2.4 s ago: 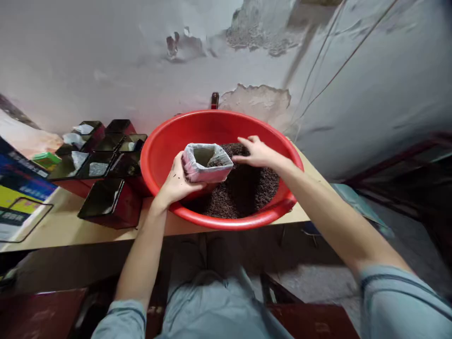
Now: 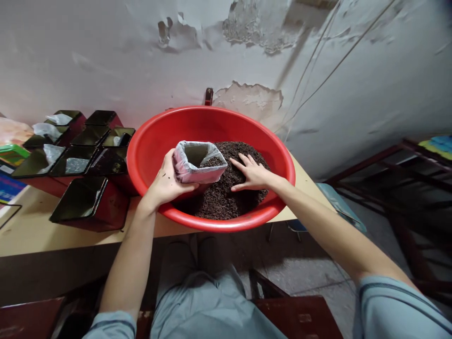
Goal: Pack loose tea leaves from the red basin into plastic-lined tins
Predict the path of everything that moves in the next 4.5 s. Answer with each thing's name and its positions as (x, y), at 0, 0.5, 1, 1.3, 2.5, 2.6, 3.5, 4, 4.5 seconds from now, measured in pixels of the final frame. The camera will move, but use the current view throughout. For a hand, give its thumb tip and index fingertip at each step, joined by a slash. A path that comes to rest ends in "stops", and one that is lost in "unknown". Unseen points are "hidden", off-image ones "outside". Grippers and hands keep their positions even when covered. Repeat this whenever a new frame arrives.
right hand: (232, 188)/(230, 157) (240, 173)/(232, 165) (225, 145)/(219, 140) (187, 155)/(180, 150) (218, 183)/(212, 161) (220, 178)/(213, 161) (202, 156)/(189, 152) (208, 148)/(200, 147) (234, 192)/(225, 168)

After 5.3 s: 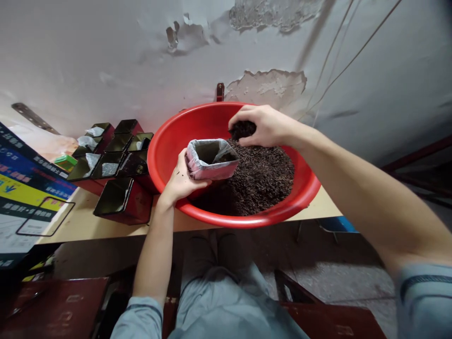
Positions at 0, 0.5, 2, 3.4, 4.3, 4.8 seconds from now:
right hand: (236, 142)/(225, 132) (212, 159)/(198, 159) (251, 156)/(243, 152) (260, 198)/(245, 171) (223, 144)/(213, 137) (209, 139)/(203, 139)

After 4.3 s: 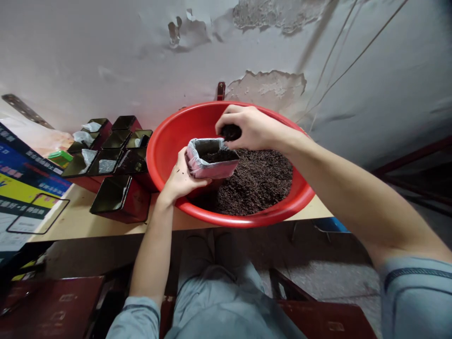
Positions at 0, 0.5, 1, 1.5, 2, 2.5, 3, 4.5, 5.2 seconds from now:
red rectangular tea tin: (212, 167) (208, 163) (199, 153) (205, 167) (208, 169) (212, 168) (208, 171) stops
thin plastic liner bag: (213, 158) (207, 153) (198, 137) (205, 155) (209, 159) (212, 160) (207, 165) stops
left hand: (211, 182)/(193, 146) (210, 175)/(187, 142) (206, 160)/(176, 135) (210, 177)/(183, 148) (208, 185)/(187, 153) stops
right hand: (224, 143)/(214, 136) (211, 138)/(204, 137) (251, 126)/(243, 124) (237, 190)/(224, 167) (246, 179)/(238, 175) (231, 136)/(224, 127) (200, 156)/(198, 158) (241, 138)/(235, 134) (207, 146)/(202, 147)

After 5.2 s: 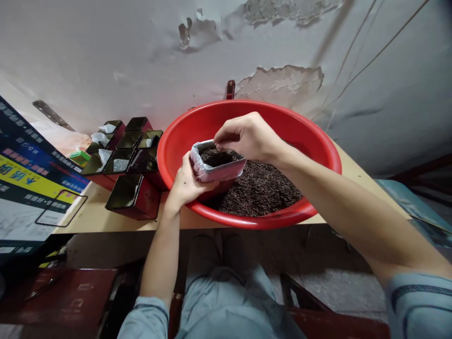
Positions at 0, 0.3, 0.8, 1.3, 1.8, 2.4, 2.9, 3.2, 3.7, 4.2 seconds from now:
right hand: (217, 145)/(212, 147) (223, 162)/(216, 167) (226, 159)/(219, 161) (263, 206)/(251, 176) (271, 194)/(255, 183) (231, 143)/(224, 137) (215, 156)/(207, 158) (224, 141)/(219, 144) (273, 209)/(261, 181) (266, 181)/(260, 179)

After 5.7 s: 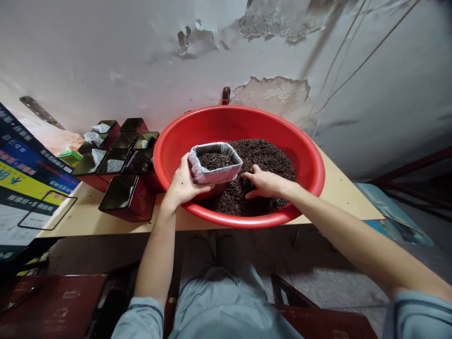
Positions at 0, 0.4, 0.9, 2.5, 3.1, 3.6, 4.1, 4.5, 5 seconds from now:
red rectangular tea tin: (215, 170) (216, 171) (205, 174) (209, 179) (212, 179) (212, 180) (212, 181) (212, 178) (206, 178)
thin plastic liner bag: (215, 163) (216, 163) (205, 161) (203, 153) (207, 156) (204, 153) (212, 168) (212, 165) (199, 166)
left hand: (213, 186)/(197, 153) (214, 186)/(197, 151) (204, 177)/(196, 149) (214, 178)/(194, 146) (212, 160)/(209, 158) unknown
right hand: (247, 193)/(242, 176) (244, 147)/(237, 145) (224, 152)/(212, 160) (202, 149)/(198, 152) (210, 165)/(199, 155) (201, 168)/(187, 144) (218, 163)/(219, 173) (209, 163)/(210, 163) (211, 169)/(209, 174)

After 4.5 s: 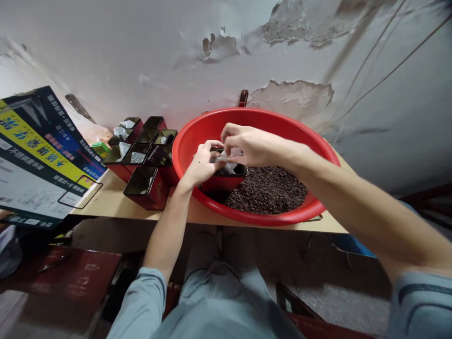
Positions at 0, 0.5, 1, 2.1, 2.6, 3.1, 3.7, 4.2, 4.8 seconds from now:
thin plastic liner bag: (226, 163) (214, 163) (218, 165) (221, 166) (220, 164) (221, 166) hidden hidden hidden
dark metal tin lid: (314, 218) (314, 218) (314, 218) (314, 218) (320, 196) (338, 124) (217, 160) (222, 165) (224, 171)
left hand: (226, 163)/(225, 157) (212, 167)/(219, 150) (217, 171)/(218, 155) (221, 180)/(219, 169) (223, 179)/(220, 169) (221, 182)/(221, 171) (230, 182)/(206, 139) (240, 185)/(212, 135) (247, 188)/(237, 147)
right hand: (224, 160)/(224, 161) (225, 166)/(222, 171) (231, 163)/(228, 169) (320, 216)/(323, 202) unknown

